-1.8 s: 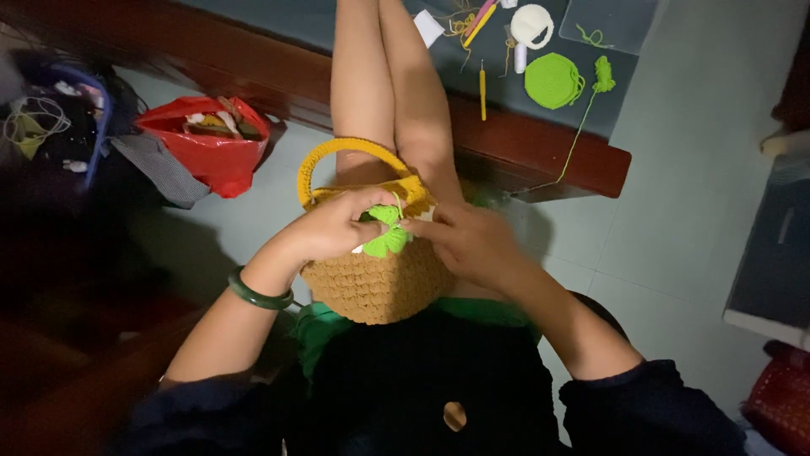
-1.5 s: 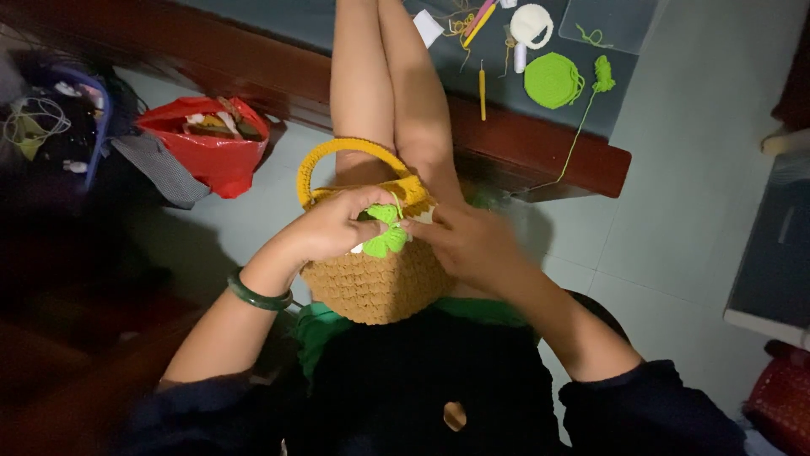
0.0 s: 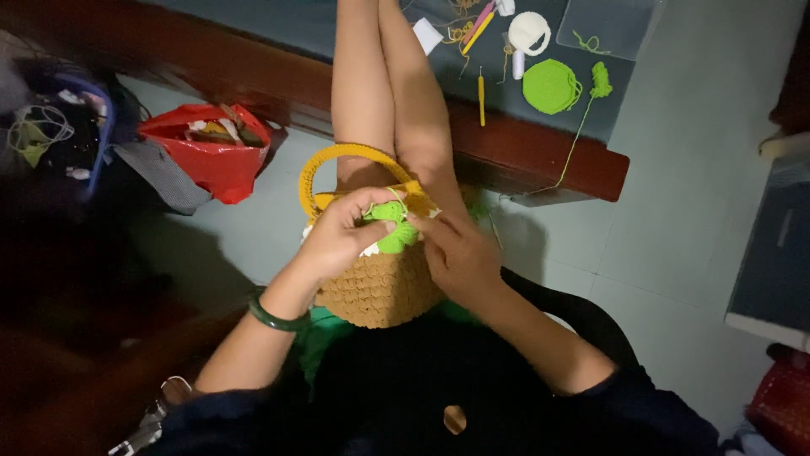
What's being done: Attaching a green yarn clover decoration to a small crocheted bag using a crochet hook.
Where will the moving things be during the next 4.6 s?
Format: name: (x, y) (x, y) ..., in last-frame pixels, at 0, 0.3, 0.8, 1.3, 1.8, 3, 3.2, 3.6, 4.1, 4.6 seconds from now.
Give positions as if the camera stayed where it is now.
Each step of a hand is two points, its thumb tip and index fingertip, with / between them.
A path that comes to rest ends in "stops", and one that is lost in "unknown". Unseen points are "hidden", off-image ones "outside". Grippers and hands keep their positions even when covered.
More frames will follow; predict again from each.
metal crochet hook: (415, 219) (425, 217) (422, 209) (417, 226) (415, 234) (423, 229) (419, 228) (415, 224) (406, 233) (407, 234)
left hand: (388, 221)/(396, 196) (399, 222)/(400, 191) (393, 222)/(389, 184) (385, 219)/(397, 194) (384, 222)/(399, 201) (373, 233)/(378, 229) (387, 252)/(393, 249) (302, 239)/(299, 239) (390, 243)/(384, 239) (368, 246)/(376, 245)
right hand: (426, 234)/(408, 217) (431, 226)/(418, 206) (437, 225)/(420, 200) (443, 235)/(419, 225) (439, 247)/(409, 218) (430, 231)/(411, 213) (428, 231)/(402, 213) (429, 236)/(407, 210) (424, 246)/(402, 222) (424, 245)/(402, 222)

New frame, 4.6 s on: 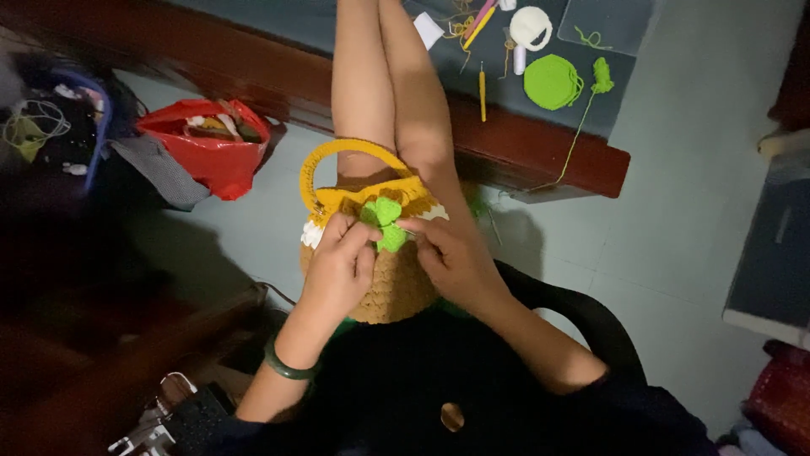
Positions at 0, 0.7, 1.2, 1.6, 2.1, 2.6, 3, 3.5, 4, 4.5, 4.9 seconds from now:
left hand: (367, 241)/(375, 239) (396, 242)/(385, 188) (397, 247)/(394, 184) (400, 244)/(390, 179) (400, 241)/(392, 176) (398, 242)/(400, 181) (394, 238)/(398, 187) (392, 235)/(398, 184) (387, 230)/(393, 177) (387, 231)/(393, 178) (390, 236)/(399, 186)
right hand: (423, 239)/(401, 216) (422, 239)/(400, 225) (425, 243)/(407, 230) (422, 238)/(409, 220) (431, 238)/(417, 222) (433, 240)/(416, 223) (424, 239)/(410, 224) (416, 236)/(403, 226) (421, 233)/(407, 216) (428, 232)/(410, 217) (434, 238)/(415, 224)

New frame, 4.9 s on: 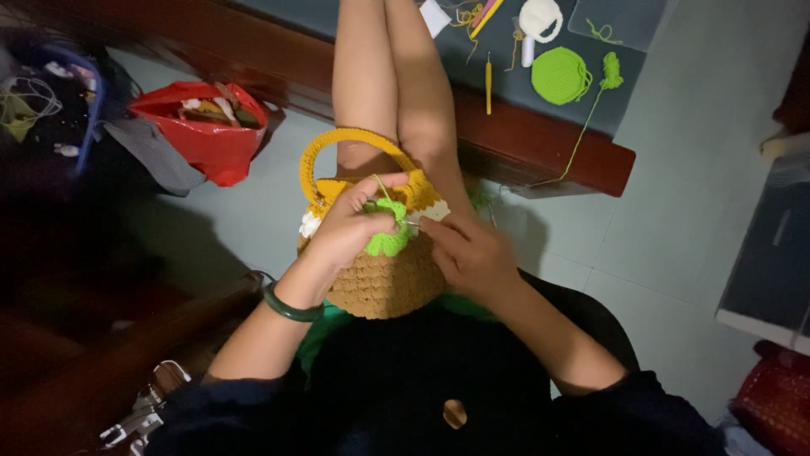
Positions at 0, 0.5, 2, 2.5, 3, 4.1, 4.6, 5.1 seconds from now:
left hand: (395, 231)/(405, 179) (395, 226)/(409, 179) (394, 232)/(415, 189) (409, 236)/(417, 195) (397, 228)/(412, 197) (389, 231)/(407, 213) stops
right hand: (440, 234)/(422, 219) (438, 233)/(422, 220) (441, 239)/(427, 232) (433, 230)/(413, 210) (438, 226)/(408, 207) (436, 244)/(417, 230) (435, 240)/(407, 224) (435, 241)/(410, 225)

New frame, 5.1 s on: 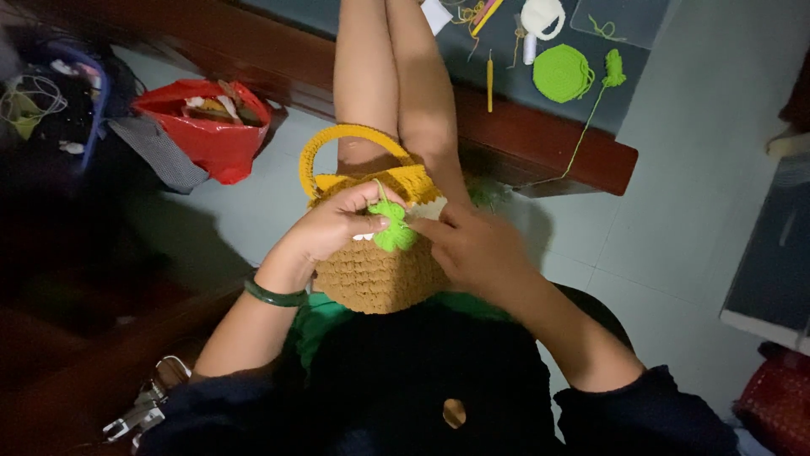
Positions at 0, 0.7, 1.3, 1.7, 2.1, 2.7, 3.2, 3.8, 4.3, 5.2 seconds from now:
green yarn clover: (392, 225) (392, 221) (391, 221) (393, 218) (392, 219) (390, 212) (389, 208) (388, 203) (395, 190) (393, 192)
metal crochet hook: (409, 223) (412, 216) (413, 216) (413, 215) (413, 215) (409, 206) (407, 200) (407, 195) (412, 181) (409, 181)
left hand: (390, 223)/(404, 205) (389, 221)/(401, 204) (384, 217)/(396, 200) (387, 215)/(398, 199) (386, 214)/(395, 201) (384, 206)/(391, 190) (380, 201)/(389, 183) (381, 195)/(387, 176) (387, 186)/(393, 166) (387, 192)/(391, 172)
right hand: (433, 236)/(408, 221) (429, 231)/(410, 219) (429, 229)/(412, 219) (434, 235)/(417, 219) (430, 233)/(415, 222) (421, 223)/(410, 213) (424, 218)/(405, 209) (414, 216)/(424, 217) (428, 203)/(415, 184) (428, 206)/(410, 183)

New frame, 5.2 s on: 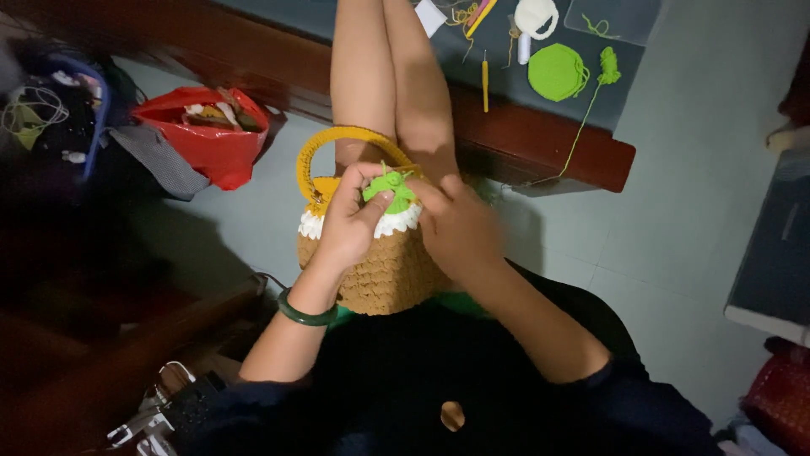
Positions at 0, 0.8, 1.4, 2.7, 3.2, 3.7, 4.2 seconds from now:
green yarn clover: (391, 193) (391, 189) (396, 201) (382, 209) (379, 213) (383, 227) (377, 229)
metal crochet hook: (408, 181) (409, 177) (400, 186) (399, 203) (396, 208) (393, 222) (396, 229)
left hand: (385, 192)/(389, 172) (381, 186)/(380, 166) (387, 180)/(393, 165) (381, 181)/(359, 190) (356, 201)/(371, 193) (379, 231)/(376, 208) (378, 236)/(373, 216)
right hand: (426, 206)/(408, 183) (425, 190)/(405, 173) (422, 208)/(399, 181) (413, 213)/(388, 192) (412, 218)/(386, 200) (408, 233)/(387, 213) (402, 234)/(386, 211)

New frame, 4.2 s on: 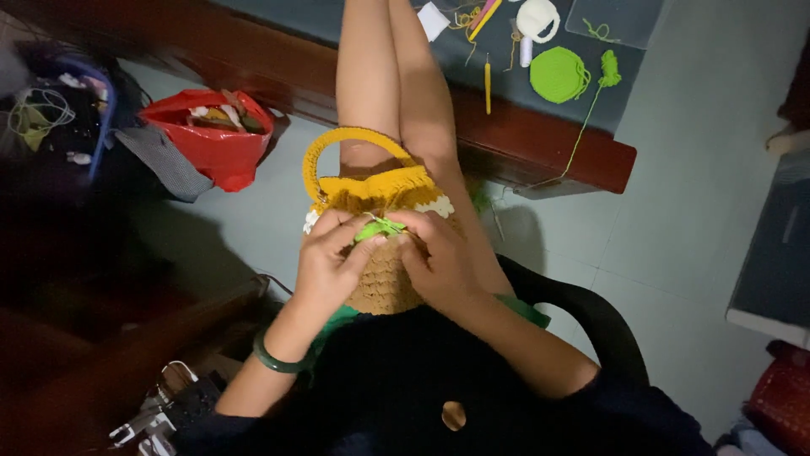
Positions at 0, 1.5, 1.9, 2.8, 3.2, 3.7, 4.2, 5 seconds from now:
green yarn clover: (378, 228) (398, 223) (397, 224) (402, 227) (406, 225) (412, 214) (399, 226) (391, 232)
metal crochet hook: (397, 228) (415, 215) (413, 215) (415, 221) (418, 213) (429, 205) (421, 220) (417, 220)
left hand: (380, 236)/(374, 216) (394, 211)/(393, 214) (397, 214)/(389, 217) (381, 204)/(401, 204) (391, 206)/(394, 206) (400, 202)/(389, 206) (390, 208)/(374, 209) (395, 205)/(376, 205)
right hand: (403, 233)/(387, 210) (442, 227)/(406, 203) (436, 234)/(411, 217) (440, 229)/(409, 211) (442, 224)/(415, 209) (439, 215)/(422, 194) (436, 229)/(420, 208) (434, 232)/(427, 221)

